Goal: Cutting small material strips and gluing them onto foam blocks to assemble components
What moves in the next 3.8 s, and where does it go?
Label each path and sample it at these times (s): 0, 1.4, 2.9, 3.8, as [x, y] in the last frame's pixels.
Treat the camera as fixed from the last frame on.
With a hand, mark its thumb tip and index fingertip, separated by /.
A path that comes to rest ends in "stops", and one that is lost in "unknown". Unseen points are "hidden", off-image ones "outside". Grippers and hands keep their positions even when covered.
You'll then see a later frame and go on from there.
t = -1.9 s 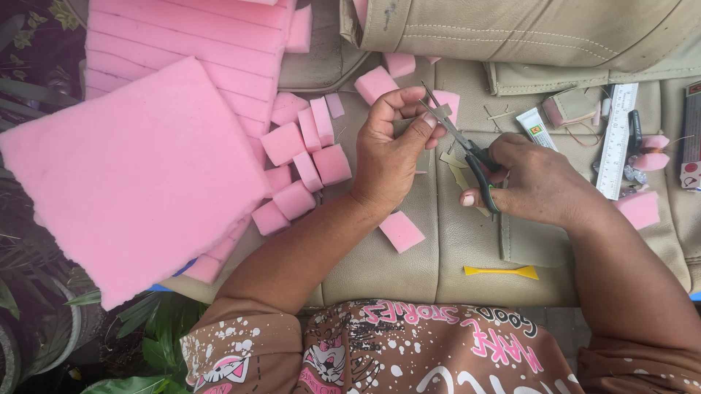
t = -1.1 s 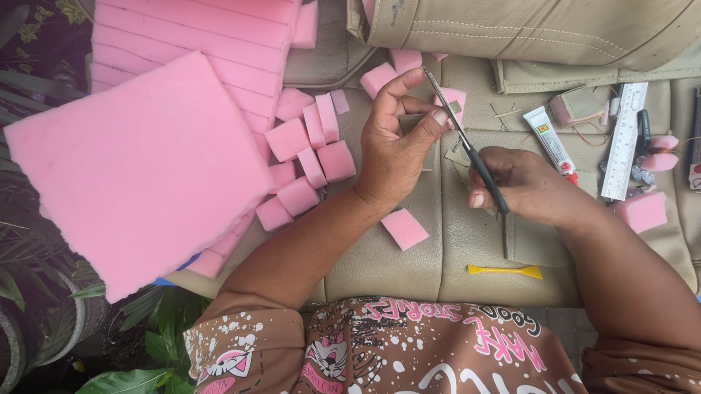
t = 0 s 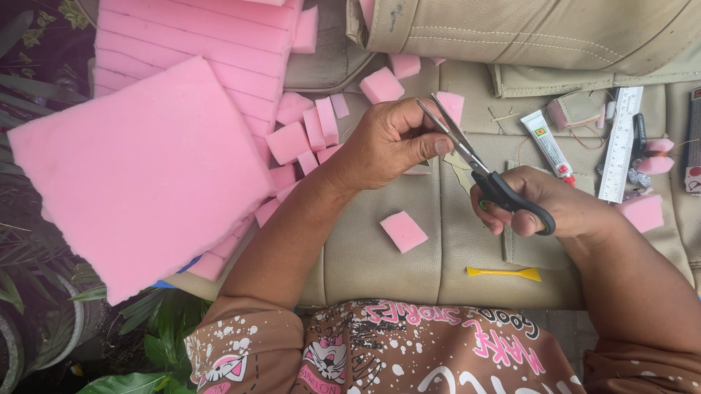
black and green scissors: [482, 170] [474, 148] [490, 132] [490, 132]
pink foam block with beige leather covering: [417, 167] hidden [452, 157] [453, 165]
small beige leather strip: [447, 139] [456, 138] [488, 168] [468, 168]
left hand: [451, 145]/[449, 139] [452, 137]/[468, 110] [449, 171]/[474, 147] [458, 179]/[479, 158]
right hand: [528, 225]/[521, 217] [475, 194]/[501, 174] [499, 169]/[495, 158] [476, 174]/[478, 163]

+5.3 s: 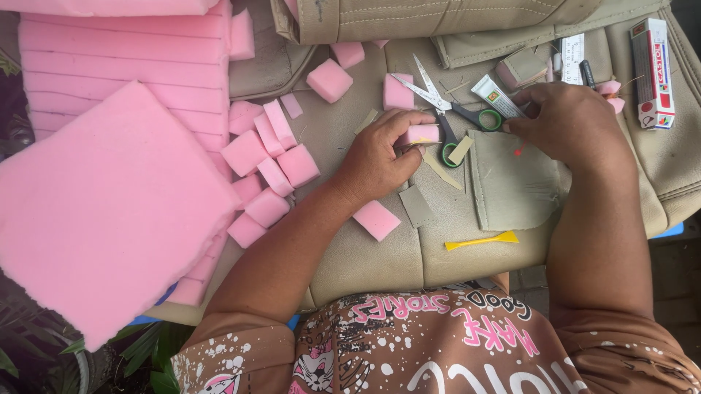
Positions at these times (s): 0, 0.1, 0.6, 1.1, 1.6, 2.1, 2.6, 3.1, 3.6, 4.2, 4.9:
glue tube with red nozzle: [501, 103] [512, 90] [508, 113] [509, 113] [512, 124] [503, 130] [500, 141] [504, 136] [501, 139] [500, 138] [545, 118]
pink foam block with beige leather covering: [421, 135] [422, 134] [431, 144] [427, 135] [429, 136] [431, 138] [431, 140] [433, 143] [434, 144] [433, 149] [428, 141]
left hand: [410, 154]/[432, 121] [415, 154]/[433, 122] [426, 160]/[441, 128] [420, 151]/[435, 117] [419, 153]/[435, 116] stops
right hand: [511, 127]/[517, 106] [513, 115]/[517, 113] [507, 112]/[498, 103] [529, 107]/[518, 96] [550, 118]/[525, 110] [537, 127]/[522, 114] [534, 134]/[515, 127] [541, 131]/[521, 120] [532, 135]/[517, 125] [530, 134]/[515, 124] [588, 108]/[564, 102]

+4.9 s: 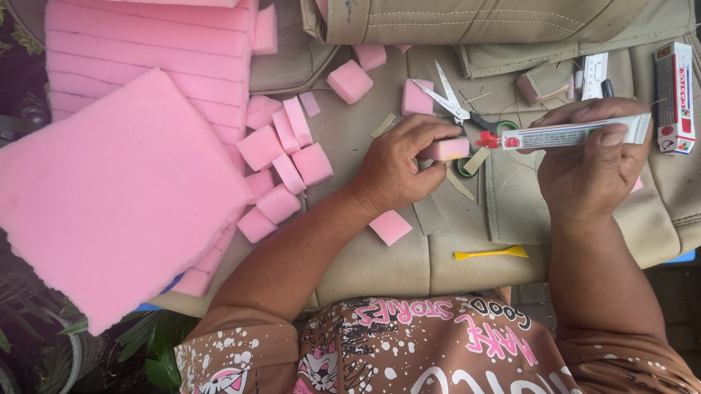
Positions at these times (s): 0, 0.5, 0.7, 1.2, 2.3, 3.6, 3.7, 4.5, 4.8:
glue tube with red nozzle: [570, 135] [550, 141] [553, 142] [540, 154] [563, 140] [560, 102] [555, 103] [539, 135] [566, 125]
left hand: [438, 164]/[457, 132] [445, 170]/[455, 138] [450, 166]/[458, 141] [442, 167]/[457, 144] [445, 166]/[459, 143] [455, 162]/[456, 136] stops
right hand: [615, 128]/[589, 120] [585, 135]/[560, 129] [590, 137]/[567, 128] [578, 150]/[556, 143] [602, 132]/[575, 126] [588, 81]/[570, 85] [589, 83]/[569, 88] [566, 113]/[568, 117] [599, 104]/[593, 101]

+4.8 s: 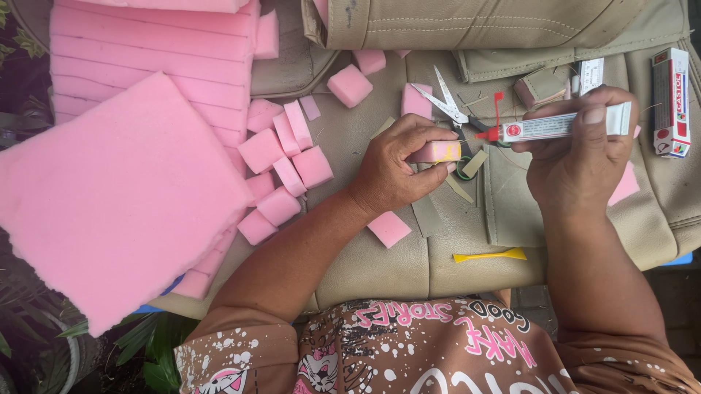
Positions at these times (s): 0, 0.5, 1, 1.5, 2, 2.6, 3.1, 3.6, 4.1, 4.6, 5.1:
glue tube with red nozzle: [558, 126] [532, 137] [531, 136] [544, 122] [558, 113] [540, 126] [529, 126] stops
pink foam block with beige leather covering: [437, 151] [433, 146] [432, 145] [425, 136] [407, 127] [383, 115] [390, 117] [398, 125] [446, 155] stops
small beige leather strip: [474, 163] [474, 163] [474, 163] [474, 163] [474, 163] [474, 163] [474, 163] [488, 158] [483, 148] [466, 150] [461, 150]
left hand: [450, 164]/[453, 137] [449, 158]/[450, 131] [451, 158]/[449, 130] [440, 148]/[437, 120] [425, 141]/[410, 114] [428, 152]/[438, 143] [390, 131]/[377, 95] [407, 145]/[408, 97] [444, 170]/[459, 114] [451, 169]/[464, 120] [452, 164]/[467, 122]
right hand: [594, 107]/[587, 104] [563, 126]/[559, 120] [556, 125]/[555, 118] [586, 104]/[559, 109] [614, 79]/[572, 95] [545, 92]/[544, 85] [521, 121]/[544, 96] [488, 162]/[499, 159] [489, 142]/[496, 148] [477, 147]/[474, 155] [477, 151]/[471, 157]

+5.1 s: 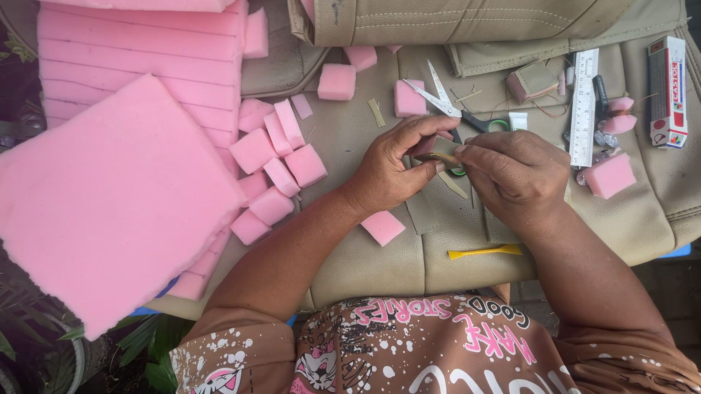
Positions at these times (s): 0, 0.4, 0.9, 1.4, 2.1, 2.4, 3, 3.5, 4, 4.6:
left hand: [444, 160]/[457, 117] [444, 160]/[455, 132] [442, 158]/[448, 144] [443, 156]/[444, 143] [444, 160]/[445, 115] [440, 161]/[446, 104] [441, 162]/[451, 123] [442, 158]/[444, 147] [432, 151]/[427, 128] [433, 151]/[428, 126]
right hand: [468, 146]/[461, 152] [467, 145]/[458, 150] [479, 147]/[458, 153] [497, 152]/[466, 146] [488, 154]/[451, 147] [477, 163]/[440, 146] [484, 170]/[455, 148] [492, 162]/[465, 146] [480, 169]/[457, 146] [485, 173]/[462, 144]

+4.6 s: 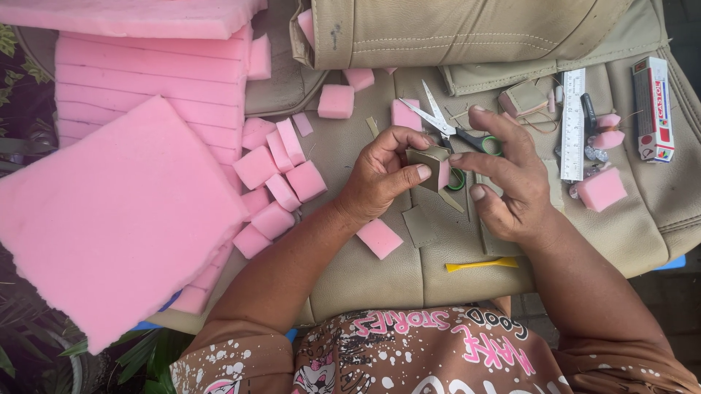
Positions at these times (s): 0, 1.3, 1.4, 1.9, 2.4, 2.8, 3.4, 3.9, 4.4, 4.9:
pink foam block with beige leather covering: [428, 169] [429, 167] [434, 165] [437, 173] [439, 170] [445, 168] [444, 169] [440, 168] [434, 159] [429, 160]
small beige leather strip: [435, 153] [431, 150] [436, 153] [446, 168] [447, 168] [447, 167] [447, 165] [446, 162] [431, 144] [424, 140]
left hand: [427, 167]/[423, 144] [429, 169]/[432, 139] [437, 175]/[428, 128] [441, 183]/[425, 110] [440, 179]/[425, 117] [441, 180]/[442, 149] [439, 176]/[442, 164] [437, 173]/[439, 157] [427, 155]/[429, 136] [426, 155]/[426, 133]
right hand: [476, 188]/[454, 161] [463, 180]/[450, 155] [471, 180]/[458, 154] [476, 207]/[443, 164] [446, 187]/[458, 151] [454, 178]/[467, 147] [450, 175]/[458, 169] [452, 181]/[466, 149] [445, 178]/[461, 136] [437, 188]/[459, 129]

